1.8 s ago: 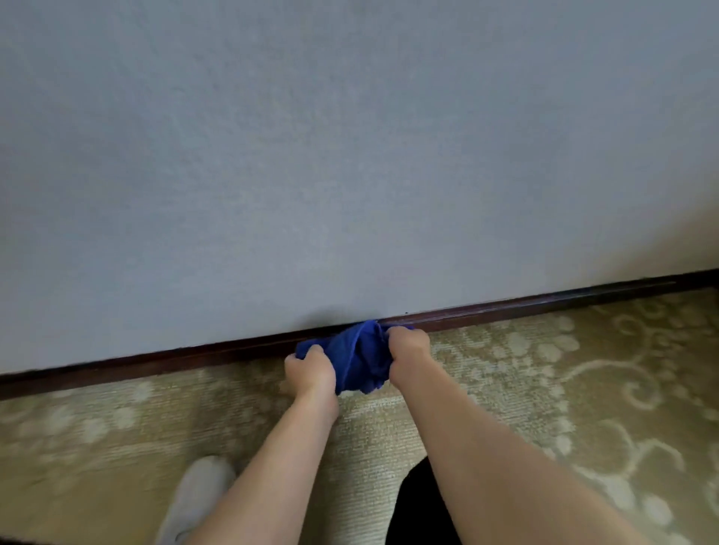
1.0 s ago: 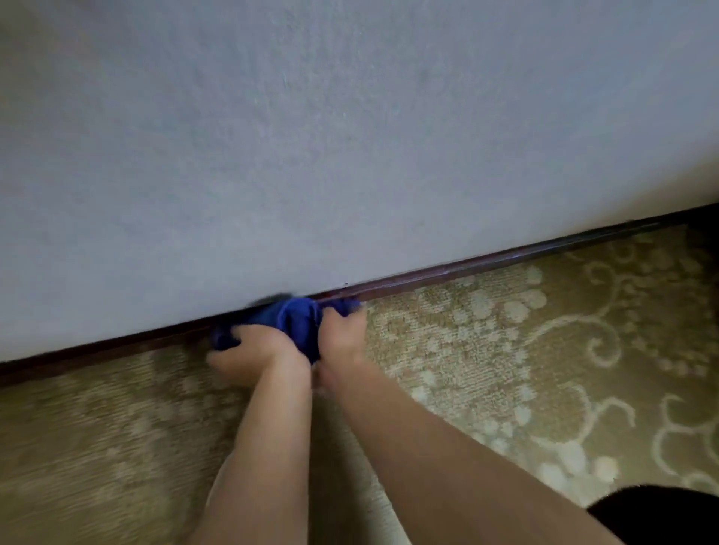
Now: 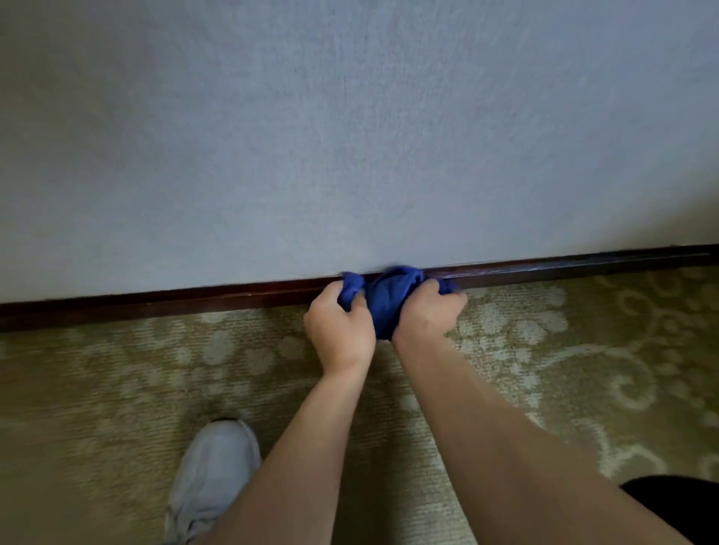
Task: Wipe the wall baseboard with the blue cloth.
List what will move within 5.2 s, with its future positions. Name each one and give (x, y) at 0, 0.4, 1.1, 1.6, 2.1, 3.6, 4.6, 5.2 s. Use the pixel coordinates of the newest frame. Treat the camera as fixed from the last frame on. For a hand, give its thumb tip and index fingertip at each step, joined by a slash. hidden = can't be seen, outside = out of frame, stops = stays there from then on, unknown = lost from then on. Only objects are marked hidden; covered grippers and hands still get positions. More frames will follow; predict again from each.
blue cloth: (389, 298) (390, 296) (324, 307) (357, 302) (452, 317) (458, 294) (488, 289) (410, 307)
left hand: (350, 289)/(356, 293) (354, 298)/(355, 299) (282, 311)/(275, 312) (315, 306)/(303, 305) (440, 288)/(440, 303) (426, 285)/(408, 286) (451, 295)/(456, 298) (395, 330)/(379, 324)
right hand: (428, 287)/(437, 286) (446, 278)/(454, 274) (371, 286)/(375, 278) (408, 282)/(415, 275) (482, 286)/(483, 273) (485, 284)/(485, 281) (534, 267)/(537, 265) (448, 276)/(450, 274)

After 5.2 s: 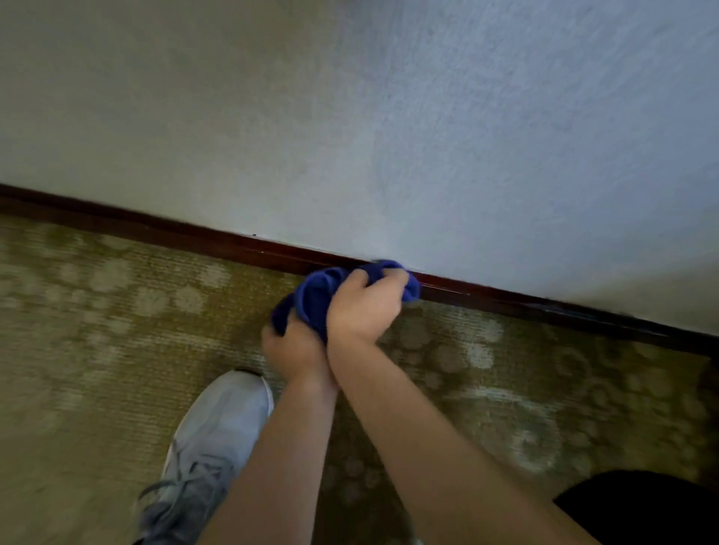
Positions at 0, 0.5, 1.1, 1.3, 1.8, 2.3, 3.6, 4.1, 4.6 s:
blue cloth: (324, 296) (339, 302) (477, 344) (466, 331) (499, 323) (497, 311) (625, 340) (640, 346) (630, 345)
left hand: (302, 315)/(290, 304) (311, 313)/(310, 299) (452, 334)/(428, 320) (443, 317)/(405, 306) (475, 318)/(455, 309) (465, 310)/(439, 309) (610, 341)/(581, 322) (627, 344)/(603, 335) (610, 345)/(586, 350)
right hand: (371, 275)/(375, 273) (391, 278)/(398, 271) (531, 332)/(520, 330) (510, 329)/(501, 324) (544, 318)/(537, 322) (557, 310)/(559, 310) (690, 333)/(682, 336) (706, 337)/(701, 340) (702, 341)/(704, 344)

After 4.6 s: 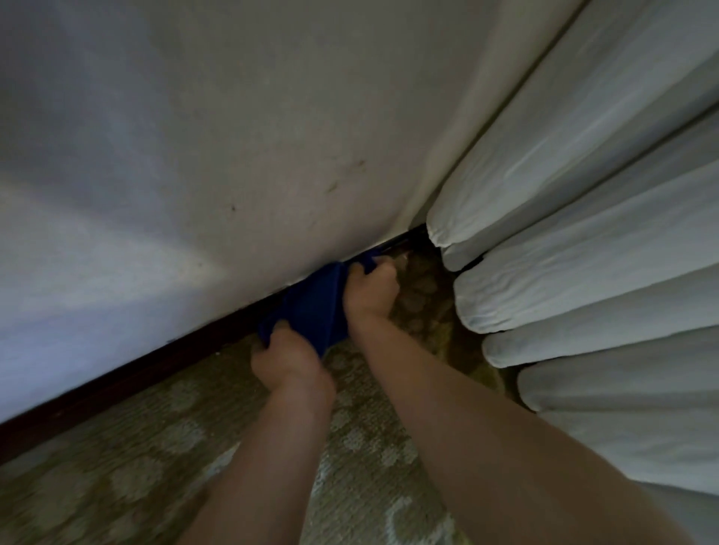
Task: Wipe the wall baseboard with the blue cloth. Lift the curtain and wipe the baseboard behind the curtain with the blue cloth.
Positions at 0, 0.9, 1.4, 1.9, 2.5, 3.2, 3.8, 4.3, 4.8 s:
blue cloth: (318, 306) (338, 295) (319, 302) (356, 278) (288, 337) (380, 393) outside outside outside
white curtain: (601, 258) (601, 258) (601, 258) (601, 258) (601, 258) (601, 258) (601, 258) (601, 258) (605, 294)
left hand: (293, 325)/(293, 335) (317, 304)/(299, 307) (292, 319)/(288, 328) (327, 305)/(320, 305) (252, 354)/(225, 344) (348, 372)/(347, 345) outside/(572, 522) outside outside
right hand: (361, 264)/(371, 261) (384, 254)/(392, 245) (360, 260)/(366, 257) (401, 245)/(412, 248) (326, 303)/(333, 287) (408, 357)/(391, 344) outside outside outside

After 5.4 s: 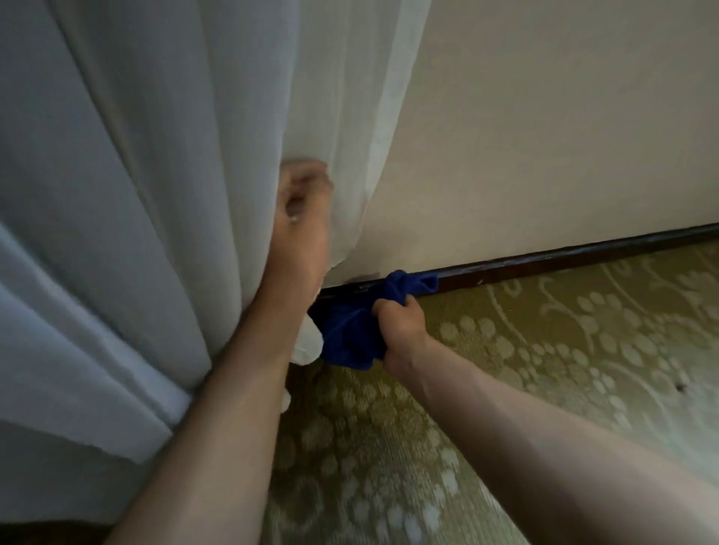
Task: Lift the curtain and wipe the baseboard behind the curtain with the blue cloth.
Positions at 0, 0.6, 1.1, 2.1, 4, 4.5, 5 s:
blue cloth: (359, 326) (258, 312) (255, 316) (205, 328) hidden (393, 305) (425, 323)
white curtain: (180, 225) (55, 212) (25, 209) outside hidden (354, 308) (354, 308)
left hand: (323, 179)/(333, 168) (162, 156)/(180, 152) (185, 188)/(203, 183) (75, 182)/(97, 176) unknown
right hand: (369, 309)/(380, 289) (234, 314)/(260, 314) (262, 306)/(284, 310) (206, 311)/(214, 313) unknown

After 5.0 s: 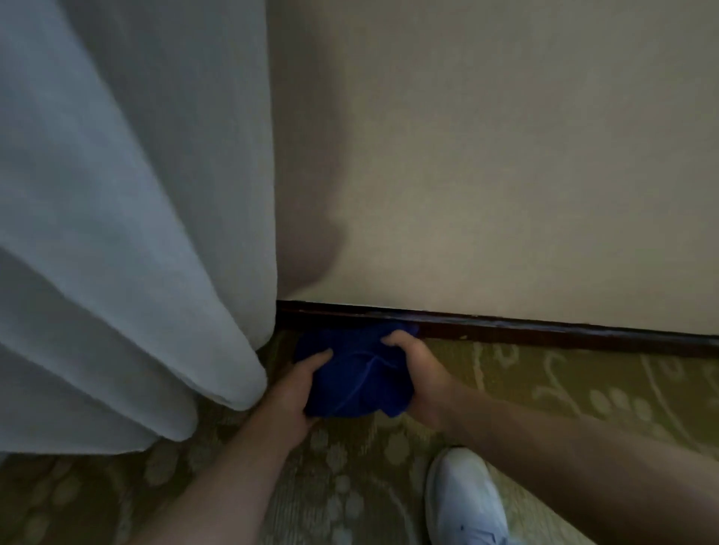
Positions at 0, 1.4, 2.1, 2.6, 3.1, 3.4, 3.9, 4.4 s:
blue cloth: (357, 370) (371, 338) (420, 342) (412, 339) (373, 335) (415, 336) (446, 337) (415, 334)
left hand: (339, 343)/(333, 350) (336, 313)/(321, 312) (401, 319)/(393, 311) (395, 319)/(390, 316) (342, 311)/(324, 311) (385, 311)/(367, 309) (414, 313)/(402, 312) (378, 315)/(365, 319)
right hand: (378, 344)/(363, 349) (392, 330)/(392, 328) (442, 329)/(440, 327) (433, 321)/(429, 320) (400, 322)/(400, 316) (455, 322)/(462, 323) (470, 321)/(474, 323) (445, 318)/(447, 317)

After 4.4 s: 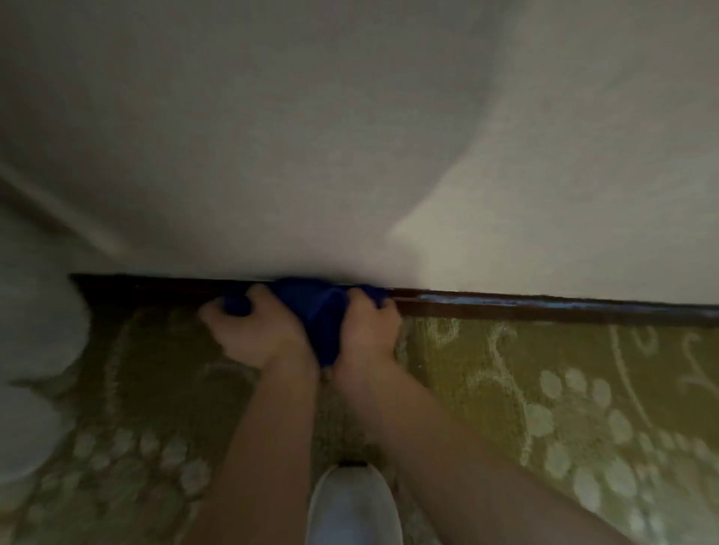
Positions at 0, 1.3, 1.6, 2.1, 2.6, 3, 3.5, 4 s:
blue cloth: (313, 311) (444, 337) (449, 317) (444, 314) (435, 315) (495, 320) (540, 323) (542, 323)
left hand: (265, 287)/(252, 291) (404, 304)/(386, 306) (401, 305)/(377, 304) (391, 298)/(367, 298) (382, 302)/(357, 302) (451, 304)/(424, 300) (496, 312)/(473, 307) (511, 314)/(489, 307)
right hand: (344, 293)/(359, 287) (481, 318)/(470, 319) (486, 314)/(472, 312) (483, 302)/(475, 299) (476, 303)/(469, 295) (544, 301)/(542, 300) (592, 303)/(588, 299) (599, 302)/(593, 302)

